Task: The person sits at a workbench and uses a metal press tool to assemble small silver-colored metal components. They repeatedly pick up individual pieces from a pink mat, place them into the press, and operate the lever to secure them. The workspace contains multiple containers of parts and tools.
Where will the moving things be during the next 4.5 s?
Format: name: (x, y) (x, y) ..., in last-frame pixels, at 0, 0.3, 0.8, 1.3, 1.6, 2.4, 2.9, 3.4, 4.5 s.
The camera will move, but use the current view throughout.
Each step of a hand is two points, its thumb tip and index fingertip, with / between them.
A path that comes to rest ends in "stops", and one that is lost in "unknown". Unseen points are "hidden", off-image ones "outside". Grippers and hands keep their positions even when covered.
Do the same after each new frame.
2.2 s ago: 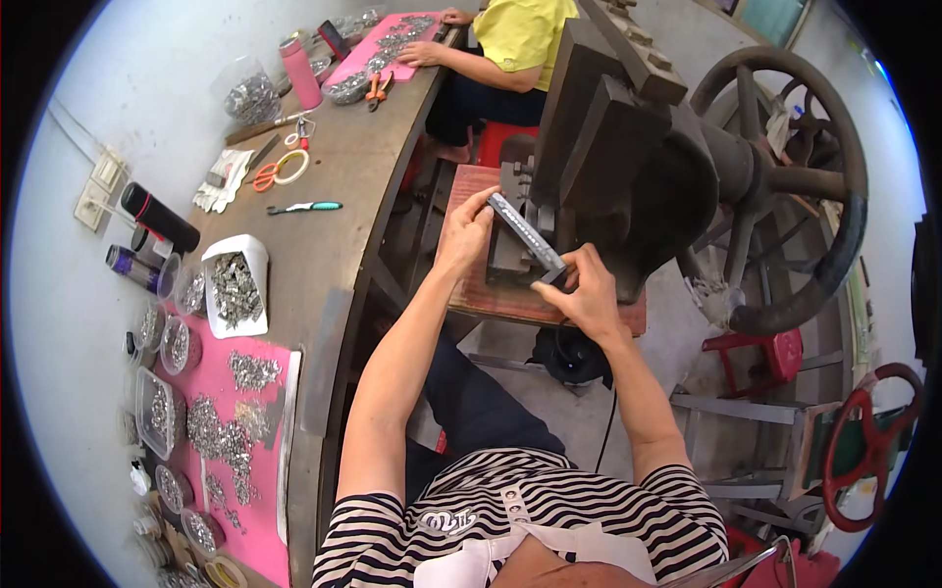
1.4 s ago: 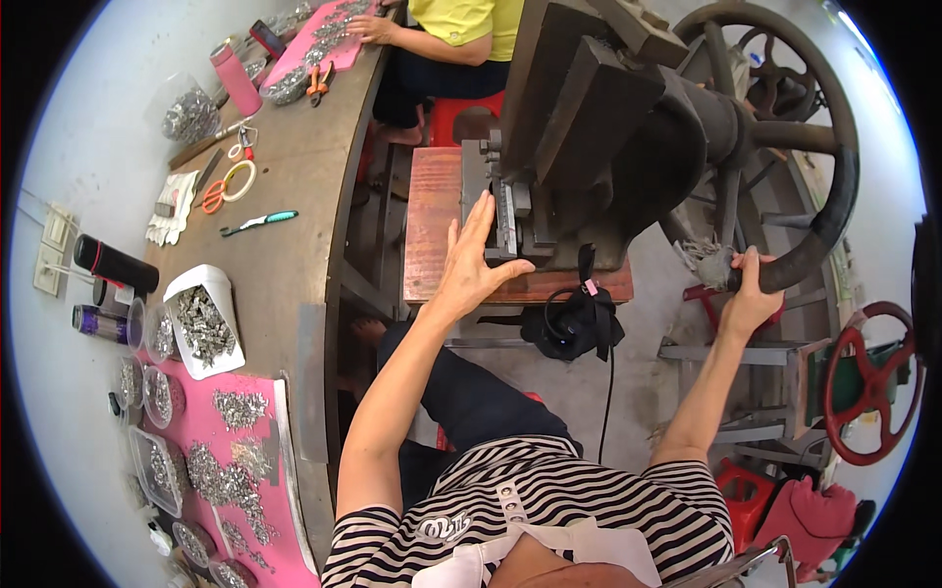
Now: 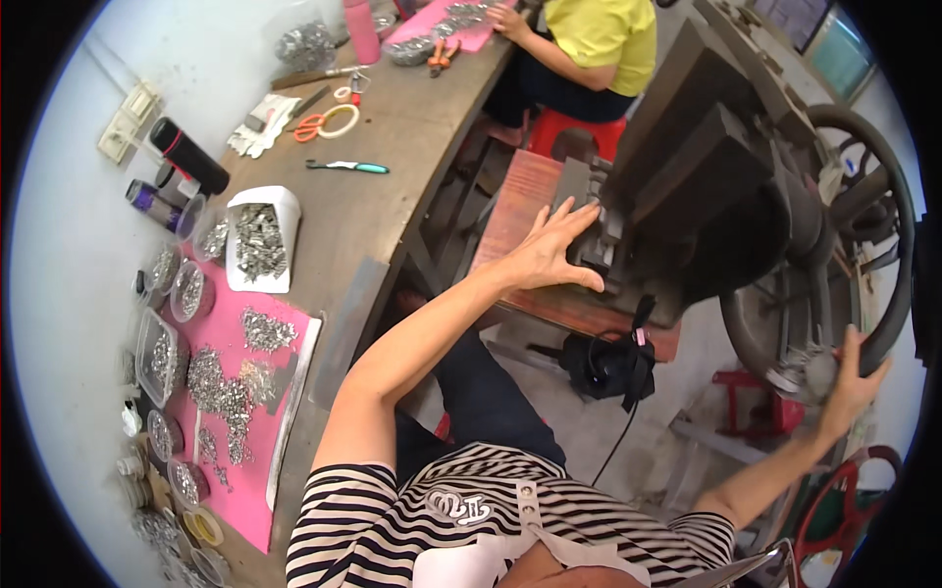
hinged metal jig: (595, 245) (599, 225) (605, 241) (496, 293) (339, 400) (313, 416) (298, 452) (304, 433) (300, 434)
large black press handwheel: (824, 243) (825, 241) (826, 246) (812, 257) stops
left hand: (597, 288)/(592, 210) (595, 196)/(600, 158) (587, 243)/(591, 200) (482, 314)/(471, 290) (339, 425)/(318, 418) (306, 444)/(291, 436) (287, 521)/(278, 507) (312, 452)/(278, 447) (305, 455)/(278, 450)
right hand: (855, 329)/(865, 334) (908, 257)/(914, 246) (910, 252)/(909, 245) (541, 320)/(548, 241) (376, 399)/(345, 370) (324, 415)/(294, 393) (318, 415)/(296, 391) (312, 406)/(296, 396) (284, 337)/(283, 334)

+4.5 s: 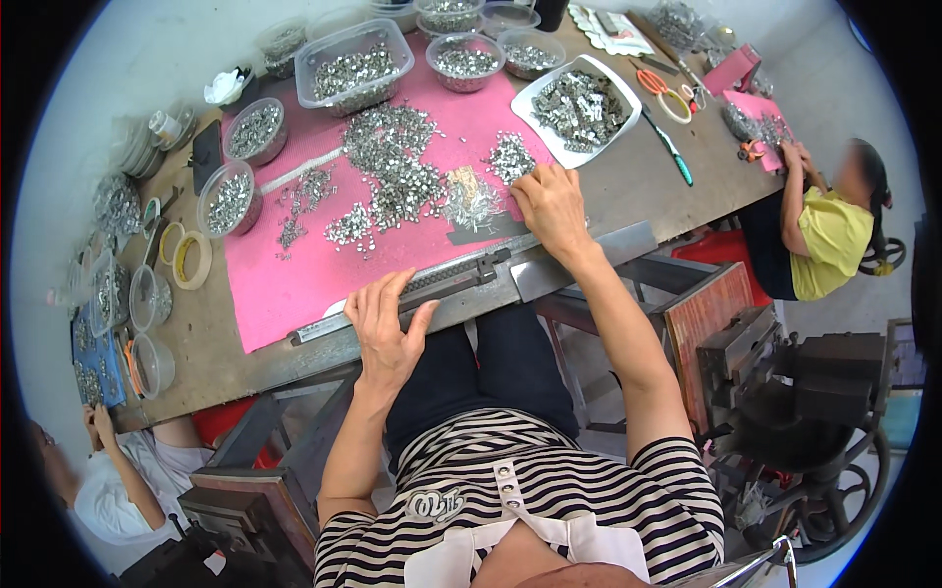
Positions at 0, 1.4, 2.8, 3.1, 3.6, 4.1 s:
hinged metal jig: (439, 278) (435, 282) (387, 305) stops
left hand: (430, 301)/(412, 272) (433, 247)/(427, 243) (467, 274)/(469, 262) stops
right hand: (514, 189)/(517, 187) (499, 230)/(501, 225) (499, 278)/(489, 258) (536, 221)/(534, 210) (518, 200)/(525, 198) (493, 260)/(495, 251)

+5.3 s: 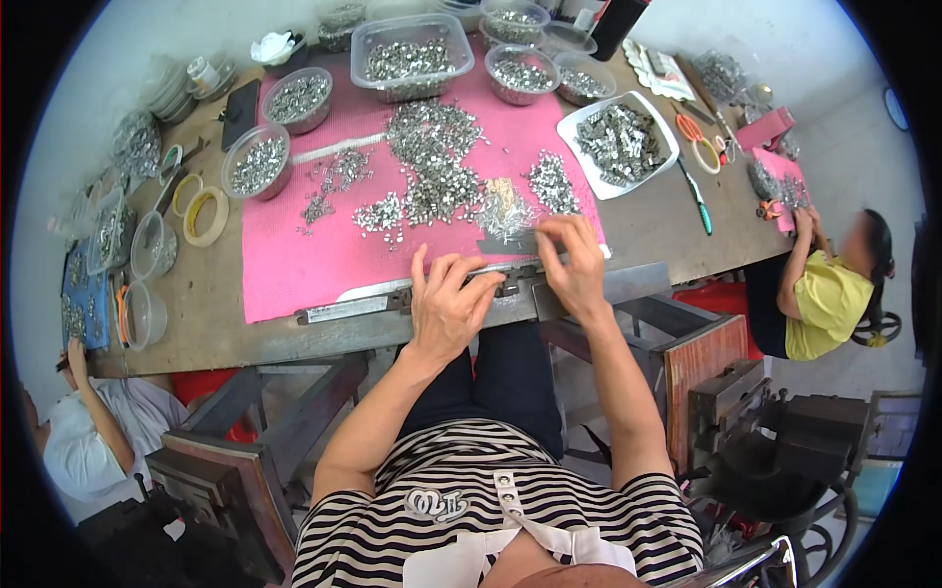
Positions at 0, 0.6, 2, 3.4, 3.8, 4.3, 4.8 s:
hinged metal jig: (403, 300) (409, 296) (431, 290) (423, 292) (432, 293) (422, 293) (422, 293)
left hand: (491, 286)/(496, 277) (486, 279)/(490, 255) (417, 266)/(391, 219) (362, 237)/(361, 233) (422, 294)/(418, 287) (411, 282)/(409, 275) (372, 247)/(369, 242)
right hand: (539, 238)/(542, 229) (532, 176)/(536, 174) (487, 264)/(487, 243) (434, 257)/(440, 252) (445, 287)/(449, 282) (427, 238)/(424, 232) (417, 233)/(421, 227)

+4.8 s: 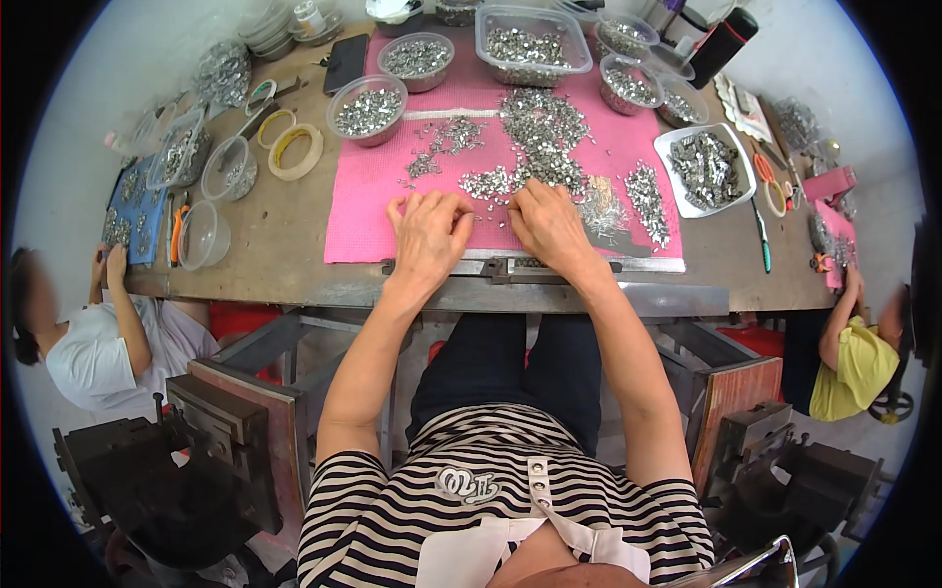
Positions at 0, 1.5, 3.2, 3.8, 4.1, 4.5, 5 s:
hinged metal jig: (509, 268) (509, 268) (509, 268) (532, 267) (516, 269) stops
left hand: (466, 216)/(465, 210) (484, 230)/(481, 226) (527, 266)/(530, 260) (524, 263)/(523, 253) (496, 240)/(494, 234) (498, 228)/(496, 221) (497, 227)/(495, 221)
right hand: (512, 211)/(517, 207) (532, 227)/(530, 220) (542, 232)/(538, 227) (550, 261)/(554, 255) (549, 269)/(551, 266) (513, 208)/(514, 203) (523, 214)/(528, 210)

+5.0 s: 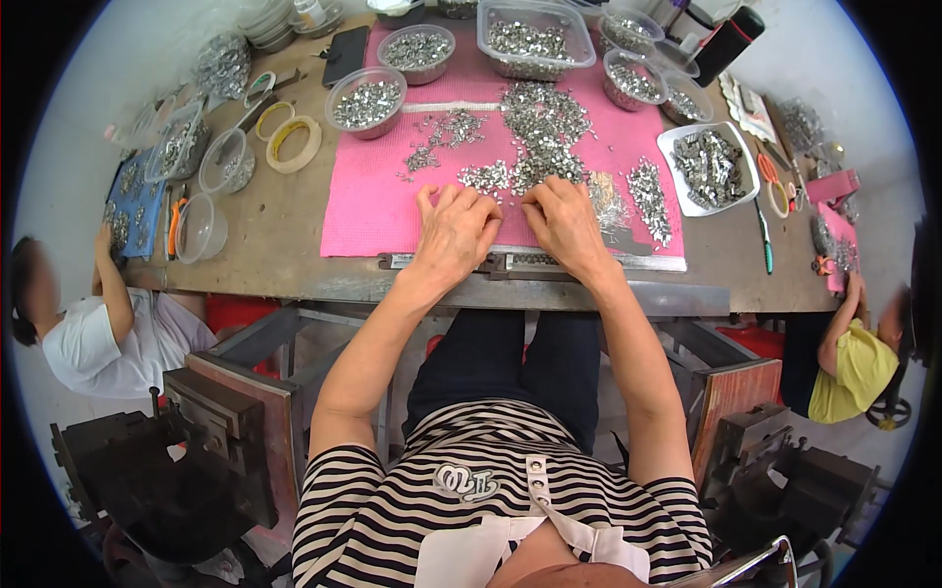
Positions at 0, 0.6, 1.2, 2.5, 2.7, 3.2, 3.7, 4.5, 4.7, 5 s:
hinged metal jig: (511, 263) (511, 263) (555, 265) (506, 263) (506, 263) (506, 263) (506, 263) (506, 263) (506, 263) (558, 261)
left hand: (497, 220)/(495, 215) (497, 220)/(499, 214) (540, 258)/(538, 252) (479, 207)/(475, 200) (490, 203)/(481, 198) (479, 206)/(478, 198) (479, 205)/(477, 201) (549, 261)/(549, 256) (547, 259)/(547, 250) (548, 258)/(545, 244)
right hand: (524, 208)/(529, 204) (550, 241)/(555, 236) (589, 255)/(592, 250) (509, 208)/(508, 203) (522, 211)/(524, 207) (515, 210)/(519, 206) (506, 209)/(512, 206) (575, 233)/(574, 229) (569, 229)/(571, 226) (574, 254)/(578, 250)

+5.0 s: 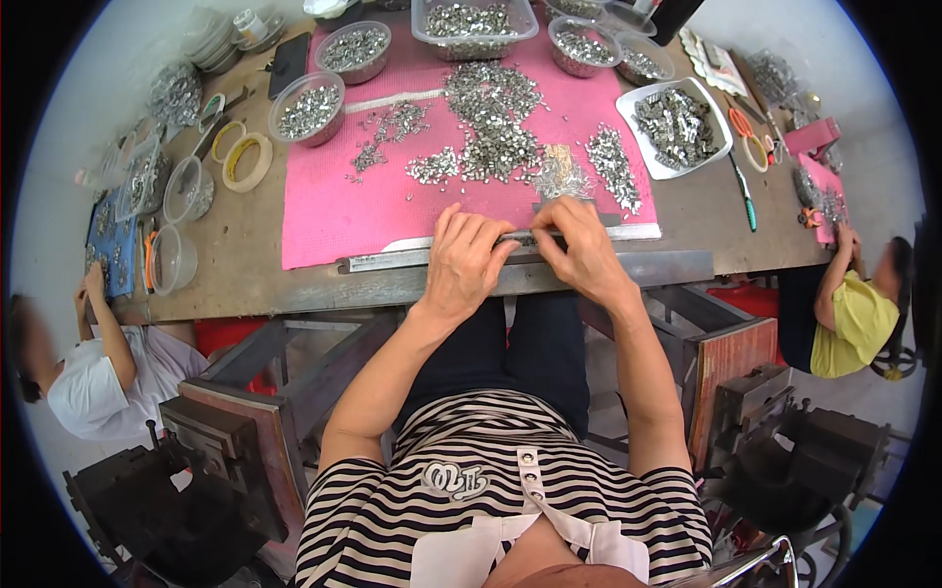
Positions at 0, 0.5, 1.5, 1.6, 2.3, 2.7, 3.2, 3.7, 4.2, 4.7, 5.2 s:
hinged metal jig: (520, 243) (513, 245) (481, 248) (481, 248) (481, 248) (481, 248) (481, 248) (494, 250) (502, 249) stops
left hand: (510, 241)/(504, 227) (504, 218)/(508, 197) (469, 225)/(475, 205) (466, 220)/(470, 209) (486, 215)/(487, 209) (487, 224)/(490, 215) (487, 238)/(483, 227) (490, 244)/(488, 233) (500, 248)/(496, 233) (501, 249)/(497, 235) (508, 240)/(496, 225)
right hand: (537, 233)/(541, 228) (561, 237)/(560, 229) (537, 215)/(526, 204) (542, 210)/(533, 201) (515, 218)/(521, 213) (517, 245)/(518, 239) (500, 203)/(505, 198) (514, 228)/(517, 225) (508, 214)/(511, 208) (510, 208)/(516, 206) (528, 231)/(527, 223)

